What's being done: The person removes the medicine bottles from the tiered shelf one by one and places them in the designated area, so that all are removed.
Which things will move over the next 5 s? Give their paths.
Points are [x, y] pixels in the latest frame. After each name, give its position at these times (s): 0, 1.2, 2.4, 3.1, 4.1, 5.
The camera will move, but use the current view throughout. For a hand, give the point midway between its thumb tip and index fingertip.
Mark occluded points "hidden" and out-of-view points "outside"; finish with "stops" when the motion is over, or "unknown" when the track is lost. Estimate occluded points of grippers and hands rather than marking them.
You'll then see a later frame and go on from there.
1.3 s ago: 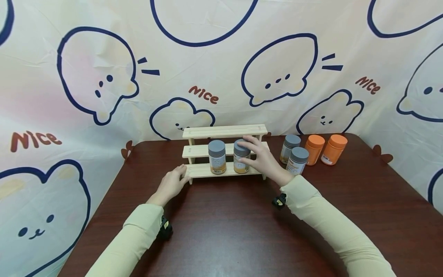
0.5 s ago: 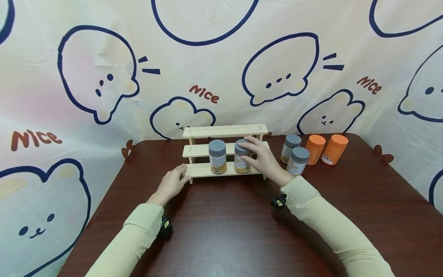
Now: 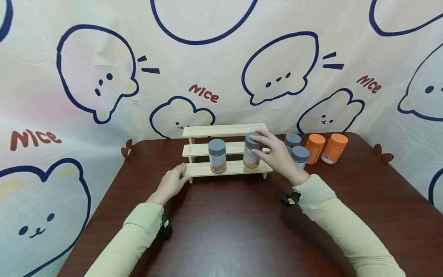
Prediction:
gray-capped medicine bottle with white and yellow label: [253, 150] [325, 139] [321, 163] stops
right hand: [246, 144] [324, 129] [317, 155] [318, 147] [270, 131] [228, 141]

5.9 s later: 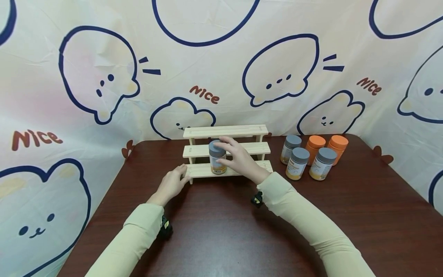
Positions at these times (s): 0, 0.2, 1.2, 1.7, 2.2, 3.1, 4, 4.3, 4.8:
gray-capped medicine bottle with white and yellow label: [218, 157] [218, 157] [223, 155] [241, 149] [268, 136] [343, 126] [350, 156] [344, 162] [342, 164]
right hand: [210, 152] [210, 153] [215, 151] [235, 144] [265, 130] [344, 118] [349, 148] [343, 154] [341, 157]

